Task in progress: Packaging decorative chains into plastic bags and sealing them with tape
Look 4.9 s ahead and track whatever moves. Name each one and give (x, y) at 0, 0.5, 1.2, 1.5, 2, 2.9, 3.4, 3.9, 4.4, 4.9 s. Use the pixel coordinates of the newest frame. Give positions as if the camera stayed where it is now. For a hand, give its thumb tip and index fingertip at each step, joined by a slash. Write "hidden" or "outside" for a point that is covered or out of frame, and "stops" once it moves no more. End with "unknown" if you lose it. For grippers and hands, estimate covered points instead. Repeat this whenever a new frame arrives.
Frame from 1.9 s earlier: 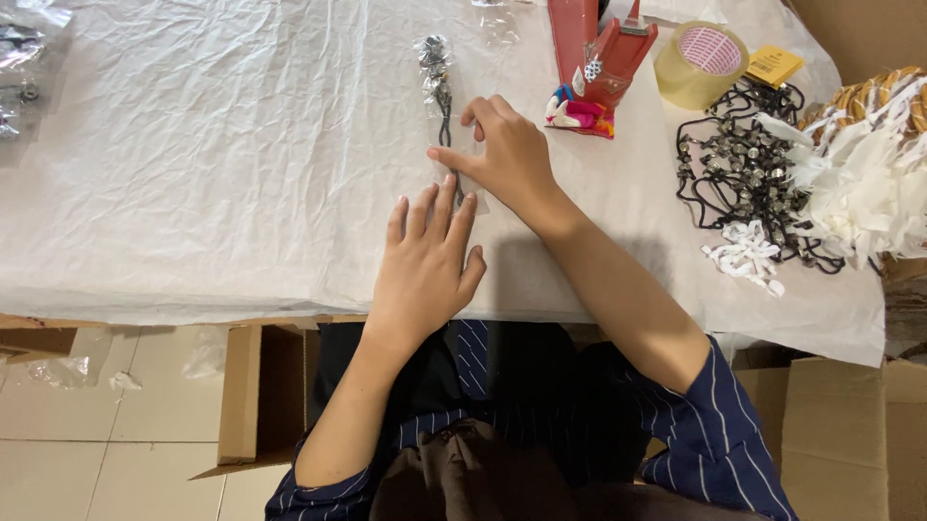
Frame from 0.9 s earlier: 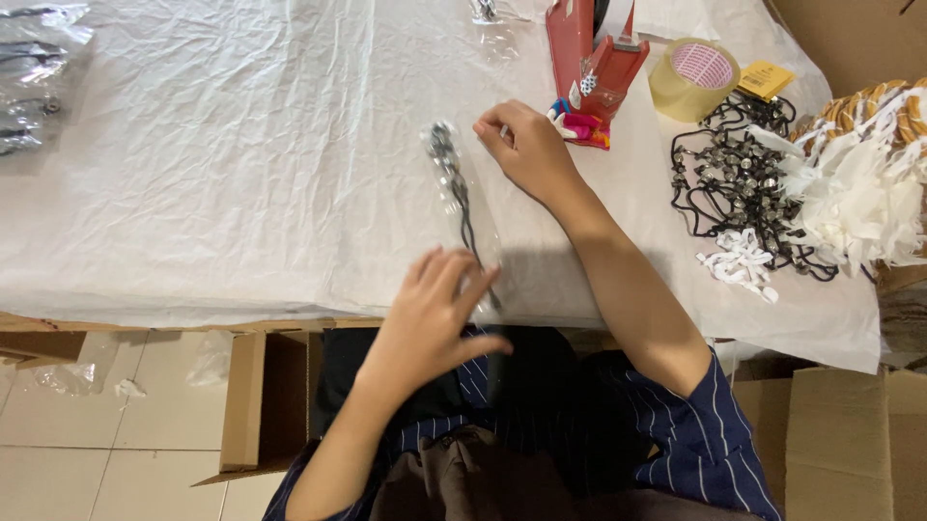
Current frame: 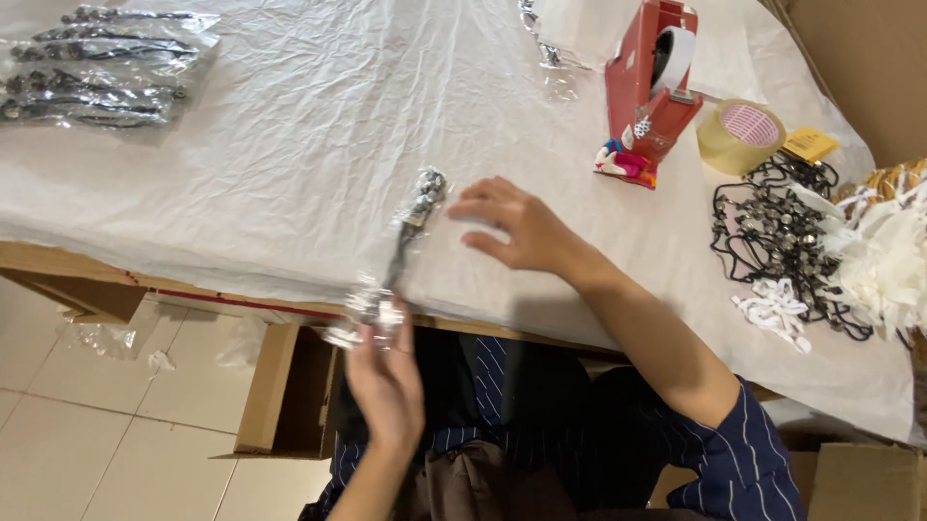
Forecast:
black beaded chain in clear plastic bag: (401, 253) (453, 234) (373, 171) (251, 55) (139, 9) (126, 41) (139, 38) hidden hidden hidden
black beaded chain in clear plastic bag: (543, 41) (543, 41) (543, 41) (543, 41) (543, 41) (543, 41) (543, 41) (543, 41) outside (665, 43)
left hand: (364, 319)/(361, 301) (390, 246)/(381, 230) (302, 118)/(284, 111) (153, 17)/(140, 11) outside (101, 17)/(72, 20) (128, 22)/(86, 7) unknown
right hand: (459, 238)/(446, 211) (479, 200)/(456, 193) (439, 229)/(435, 192) (342, 87)/(348, 78) (238, 27)/(233, 19) (184, 59)/(177, 42) (176, 52)/(167, 6) (442, 107)/(442, 88) (740, 99)/(741, 79) (732, 76)/(718, 67)

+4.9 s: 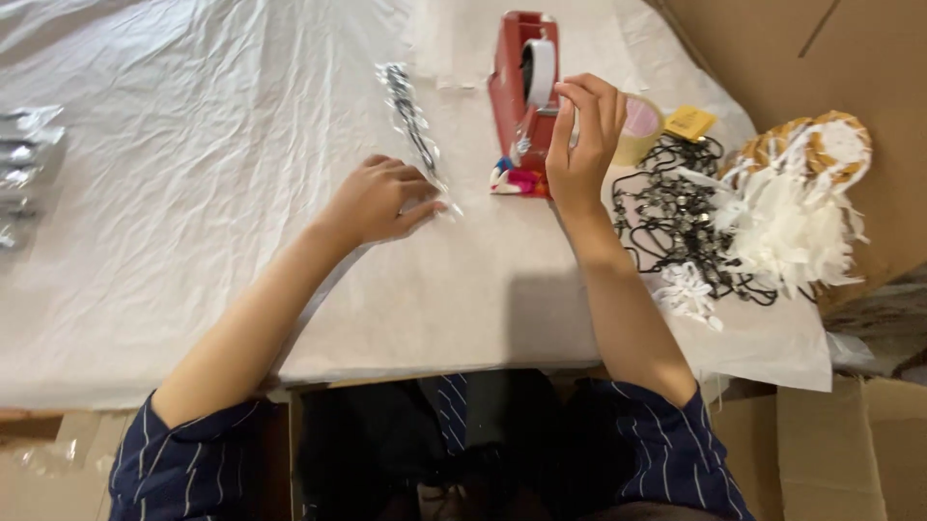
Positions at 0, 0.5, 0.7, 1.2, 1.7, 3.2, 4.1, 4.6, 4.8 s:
black beaded chain in clear plastic bag: (414, 133) (414, 171) (418, 178) (410, 185) (387, 191) (404, 192) stops
left hand: (437, 206)/(431, 194) (386, 191)/(388, 180) (389, 186)/(389, 156) (369, 182)/(357, 171) (386, 201)/(388, 180) (406, 256)/(407, 216) (406, 252)/(412, 242) stops
right hand: (566, 100)/(552, 92) (415, 215)/(435, 193) (429, 208)/(422, 187) (437, 220)/(397, 212) (424, 247)/(394, 230) (417, 244)/(423, 228) (548, 95)/(549, 104) (556, 95)/(557, 104) (558, 97)/(553, 109)

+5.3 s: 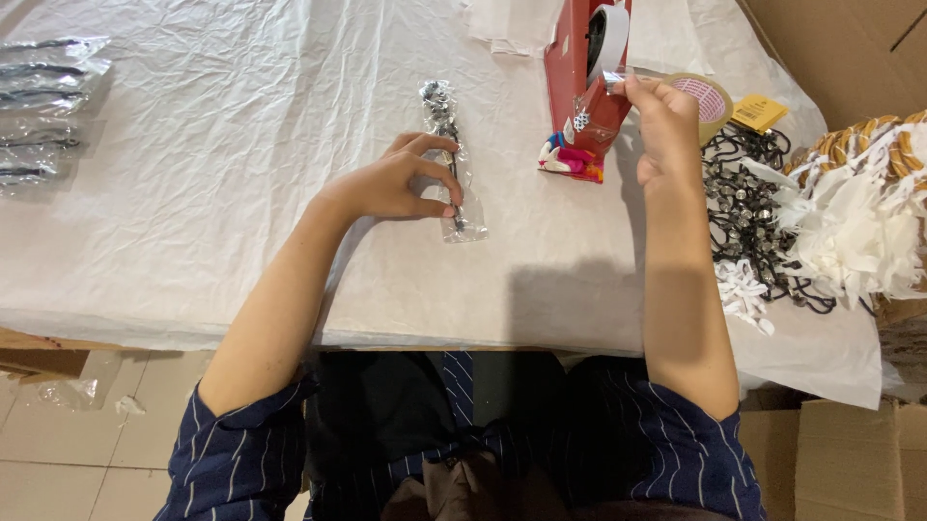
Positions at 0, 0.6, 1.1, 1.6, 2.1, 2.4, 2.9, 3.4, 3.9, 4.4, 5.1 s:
right hand: (627, 80)/(617, 87) (632, 85)/(621, 92) (632, 96)/(614, 100) (668, 90)/(613, 101) (666, 80)/(611, 101) (639, 75)/(603, 103) (626, 80)/(601, 95) (619, 91)/(598, 99) (616, 89)/(596, 92) (630, 91)/(601, 94) (621, 90)/(598, 101)

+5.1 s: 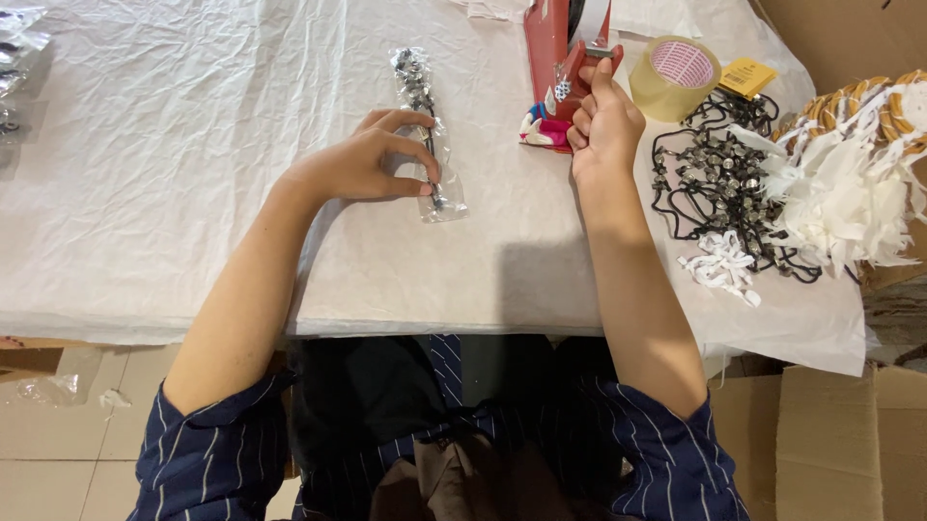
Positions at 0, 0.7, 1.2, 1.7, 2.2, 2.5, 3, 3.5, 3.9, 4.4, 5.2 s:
piece of clear tape: (594, 59) (563, 87) (480, 96) (440, 122) (445, 133) (445, 127) (429, 152) (429, 148) (428, 153) (427, 156) (428, 145)
left hand: (428, 195)/(435, 186) (428, 196)/(436, 187) (427, 192)/(436, 182) (429, 198)/(435, 178) (425, 191)/(436, 182) (425, 188)/(437, 175) (425, 188)/(433, 137) stops
right hand: (605, 57)/(581, 69) (578, 80)/(563, 95) (509, 85)/(484, 96) (445, 136)/(441, 123) (453, 136)/(447, 124) (455, 125)/(453, 134) (439, 154)/(433, 157) (437, 152)/(431, 152) (436, 159)/(429, 159) (436, 162)/(427, 164) (436, 146)/(431, 147)

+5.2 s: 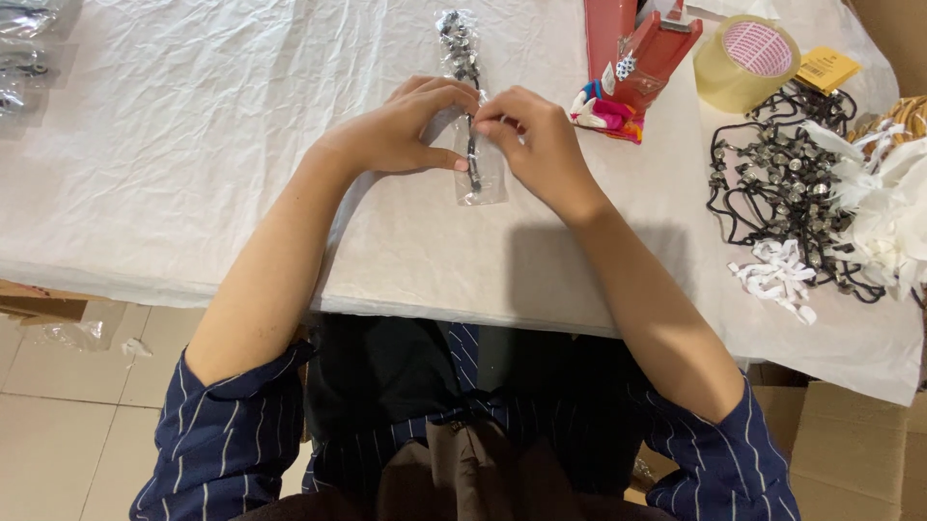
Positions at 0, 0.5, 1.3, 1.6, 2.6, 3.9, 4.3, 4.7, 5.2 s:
left hand: (468, 171)/(480, 116) (464, 168)/(468, 150) (462, 167)/(465, 157) (461, 168)/(464, 154) (460, 169)/(463, 154) (465, 158)/(460, 156) (462, 161)/(455, 138) (461, 152)/(455, 138) (465, 138)/(458, 135)
right hand: (481, 123)/(476, 124) (492, 155)/(465, 113) (484, 128)/(477, 99) (478, 134)/(474, 135) (470, 135)/(472, 141) (472, 151)/(471, 151) (472, 157)/(476, 125) (475, 150)/(483, 102) (483, 139)/(477, 107)

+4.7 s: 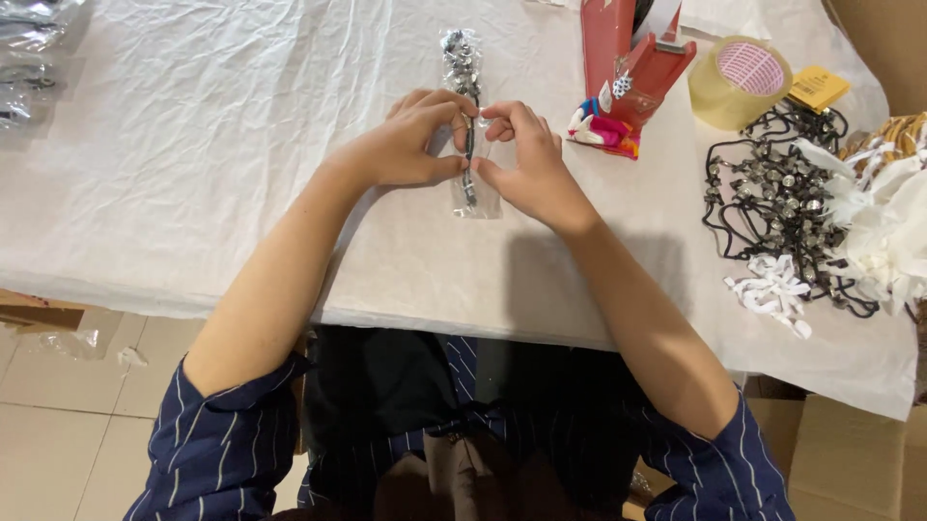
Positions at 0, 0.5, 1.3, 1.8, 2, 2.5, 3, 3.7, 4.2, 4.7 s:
black beaded chain in clear plastic bag: (469, 123) (470, 117) (466, 115) (467, 116) (463, 117) (465, 125) (431, 120) (418, 81) (359, 75) (376, 73)
left hand: (462, 166)/(456, 152) (466, 152)/(459, 149) (464, 141)/(470, 121) (454, 144)/(463, 130) (452, 142)/(462, 129) (448, 148)/(465, 128) (429, 102)/(427, 98) (318, 40)/(293, 10) outside (269, 9)/outside
right hand: (476, 164)/(483, 118) (483, 153)/(478, 122) (467, 146)/(479, 119) (459, 149)/(481, 121) (457, 142)/(479, 119) (489, 113)/(482, 112) (467, 138)/(455, 102) (520, 93)/(522, 74) (459, 131)/(458, 112) (471, 124)/(474, 106)

